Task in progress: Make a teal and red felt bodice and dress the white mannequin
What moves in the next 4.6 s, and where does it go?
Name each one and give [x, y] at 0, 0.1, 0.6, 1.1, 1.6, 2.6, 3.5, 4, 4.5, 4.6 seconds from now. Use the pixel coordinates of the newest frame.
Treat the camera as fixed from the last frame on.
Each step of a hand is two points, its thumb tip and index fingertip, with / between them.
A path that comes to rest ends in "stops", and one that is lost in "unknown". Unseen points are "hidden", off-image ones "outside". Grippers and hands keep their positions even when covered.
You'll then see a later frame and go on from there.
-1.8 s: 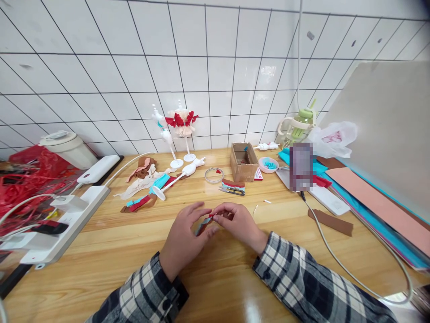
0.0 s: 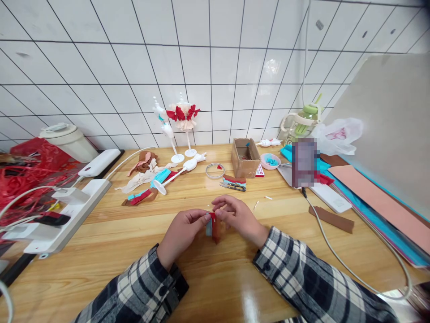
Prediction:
long teal, red and brown felt strip: [212, 225] [212, 225] [213, 225] [210, 204] [215, 230] [208, 203] [193, 202] [188, 204] [196, 229] [202, 220]
short teal, red and brown felt strip: [234, 180] [234, 180] [234, 180] [234, 180] [234, 180] [234, 180] [220, 199] [229, 190] [232, 188] [232, 188]
black thread snips: [234, 186] [234, 186] [234, 186] [234, 186] [234, 186] [234, 186] [219, 212] [223, 220] stops
left hand: [213, 216]/[216, 223] [213, 216]/[216, 221] [212, 213]/[214, 215] [213, 212]/[219, 212] [209, 231]/[203, 235] [198, 207]/[197, 197] [185, 203]/[183, 199] [180, 204]/[174, 185] [191, 226]/[194, 199] [198, 221]/[200, 196]
right hand: [214, 214]/[213, 208] [212, 219]/[213, 212] [215, 212]/[216, 212] [213, 218]/[212, 217] [221, 212]/[208, 214] [219, 206]/[221, 204] [224, 202]/[223, 198] [233, 195]/[232, 189] [192, 229]/[192, 222] [198, 224]/[199, 218]

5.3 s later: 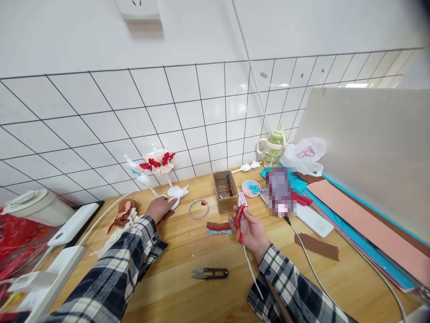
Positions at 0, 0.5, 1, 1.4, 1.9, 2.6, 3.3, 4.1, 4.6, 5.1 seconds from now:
long teal, red and brown felt strip: [240, 221] [234, 224] [188, 258] [173, 254] [181, 243] [179, 244] [160, 258] [159, 294] [174, 249] [157, 246]
white mini mannequin on a stand: [176, 194] [171, 195] [180, 244] [172, 267] [181, 260] [167, 266] [157, 283] [164, 310] [176, 266] [161, 264]
left hand: [177, 200]/[169, 201] [176, 199]/[170, 195] [180, 246]/[185, 234] [167, 267]/[179, 243] [179, 247]/[190, 244] [161, 248]/[177, 253] [151, 258]/[171, 278] [172, 262]/[183, 285] [150, 253]/[166, 234] [155, 249]/[149, 231]
right hand: [243, 210]/[238, 209] [239, 211]/[238, 210] [186, 255]/[187, 248] [174, 248]/[175, 240] [182, 242]/[183, 236] [183, 246]/[181, 229] [169, 255]/[179, 245] [169, 283]/[156, 254] [180, 249]/[174, 219] [207, 220]/[212, 224]

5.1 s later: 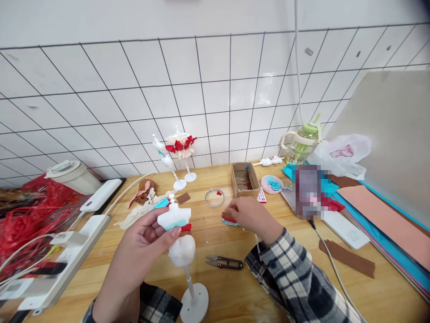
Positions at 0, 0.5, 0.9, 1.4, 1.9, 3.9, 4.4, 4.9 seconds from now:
long teal, red and brown felt strip: [179, 226] [171, 222] [177, 223] hidden hidden hidden hidden hidden
short teal, red and brown felt strip: [230, 220] [224, 223] [223, 220] [199, 221] [191, 222] [159, 288] [165, 286] [180, 279]
white mini mannequin on a stand: [181, 244] [173, 244] [177, 244] [189, 252] [190, 251] [158, 305] [171, 301] [182, 296]
left hand: [178, 229]/[171, 210] [172, 226]/[164, 199] [177, 225]/[169, 201] [193, 222]/[188, 206] [191, 221]/[184, 205] [168, 243]/[176, 237] unknown
right hand: [226, 208]/[229, 213] [226, 217]/[228, 218] [226, 216]/[225, 217] [216, 218]/[208, 223] [203, 230]/[193, 225] [172, 277]/[180, 265] [172, 272]/[183, 265] [194, 271]/[174, 256]

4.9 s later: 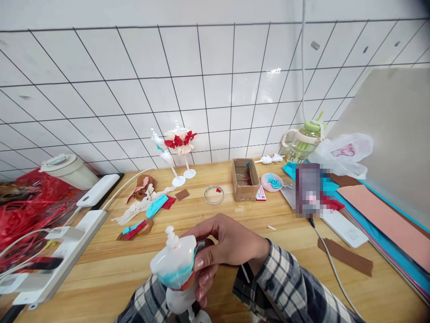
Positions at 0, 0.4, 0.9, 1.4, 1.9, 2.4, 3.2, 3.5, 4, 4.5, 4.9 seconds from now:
short teal, red and brown felt strip: [179, 277] [194, 221] [189, 232] [197, 227] [201, 231] [207, 212] [198, 207] [201, 212] [188, 211] [182, 217] [188, 221]
black thread snips: [223, 260] [223, 260] [223, 260] [223, 260] [223, 260] [223, 260] [223, 260] [223, 260] [223, 260] [208, 248] [214, 235]
white mini mannequin on a stand: [180, 294] [196, 236] [189, 246] [197, 251] [197, 257] [205, 230] [190, 232] [194, 239] [178, 225] [169, 223] [179, 228]
left hand: [195, 250]/[198, 267] [164, 205]/[185, 197] [201, 242]/[200, 209] [198, 235]/[190, 197] [196, 236]/[211, 214] [192, 227]/[198, 198] [187, 235]/[189, 204] [187, 244]/[189, 205] [188, 220]/[183, 203] [177, 225]/[180, 214] [185, 231]/[186, 222]
right hand: [193, 269]/[173, 254] [196, 228]/[202, 211] [195, 245]/[204, 188] [206, 234]/[196, 196] [212, 239]/[201, 210] [208, 214]/[216, 194] [211, 212]/[213, 182] [207, 214]/[208, 186] [205, 216]/[207, 201] [210, 257]/[215, 249] [213, 239]/[214, 238]

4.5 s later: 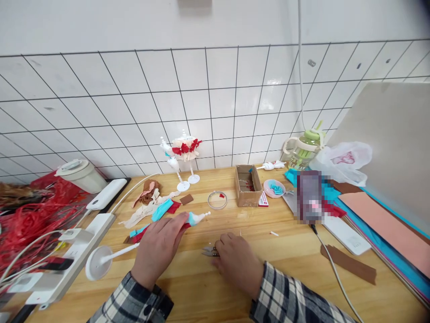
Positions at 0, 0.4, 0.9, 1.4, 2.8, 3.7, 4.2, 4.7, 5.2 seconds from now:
short teal, red and brown felt strip: [189, 221] [193, 225] [200, 228] [201, 227] [205, 228] [206, 228] [207, 229] [176, 225] [161, 222]
black thread snips: [212, 252] [219, 239] [212, 240] [213, 240] [213, 238] [212, 238] [215, 235] [223, 231] [216, 233]
white mini mannequin on a stand: [176, 226] [185, 231] [193, 233] [194, 232] [199, 233] [200, 233] [201, 233] [169, 245] [160, 242]
left hand: [184, 228]/[187, 218] [191, 235]/[192, 225] [198, 238]/[199, 229] [200, 237]/[198, 229] [202, 238]/[203, 230] [202, 239]/[204, 231] [203, 240]/[206, 231] [172, 229]/[169, 217] [154, 220]/[169, 217]
right hand: [214, 261]/[219, 254] [217, 242]/[219, 242] [212, 246]/[211, 239] [213, 245]/[212, 242] [211, 243]/[213, 240] [212, 243]/[213, 241] [216, 240]/[214, 239] [228, 235]/[220, 233] [219, 237]/[215, 229]

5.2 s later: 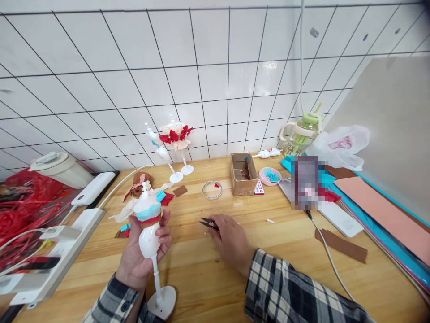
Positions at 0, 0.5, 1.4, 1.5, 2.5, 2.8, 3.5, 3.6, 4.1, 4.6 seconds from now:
short teal, red and brown felt strip: [149, 216] [146, 221] [157, 247] [140, 257] [131, 274] [149, 246] [182, 188] [173, 197] [177, 198] [185, 207]
black thread snips: [210, 224] [225, 220] stops
white mini mannequin on a stand: [149, 237] [150, 242] [171, 246] [163, 249] [164, 260] [168, 246] [188, 207] [180, 218] [183, 215] [189, 222]
left hand: [141, 215]/[158, 211] [161, 218]/[162, 216] [166, 278]/[124, 215] [166, 279]/[128, 219] [154, 261]/[147, 258] [148, 280]/[138, 211] [147, 220]/[176, 188] [142, 211]/[174, 187] [169, 226]/[178, 195] [198, 238]/[196, 224]
right hand: [213, 228]/[209, 220] [184, 297]/[172, 272] [205, 248]/[199, 242] [205, 248]/[199, 241] [206, 249]/[200, 245] [205, 250]/[200, 246] [197, 267]/[188, 263] [195, 275]/[187, 272] [198, 269]/[189, 265] [200, 259]/[194, 241]

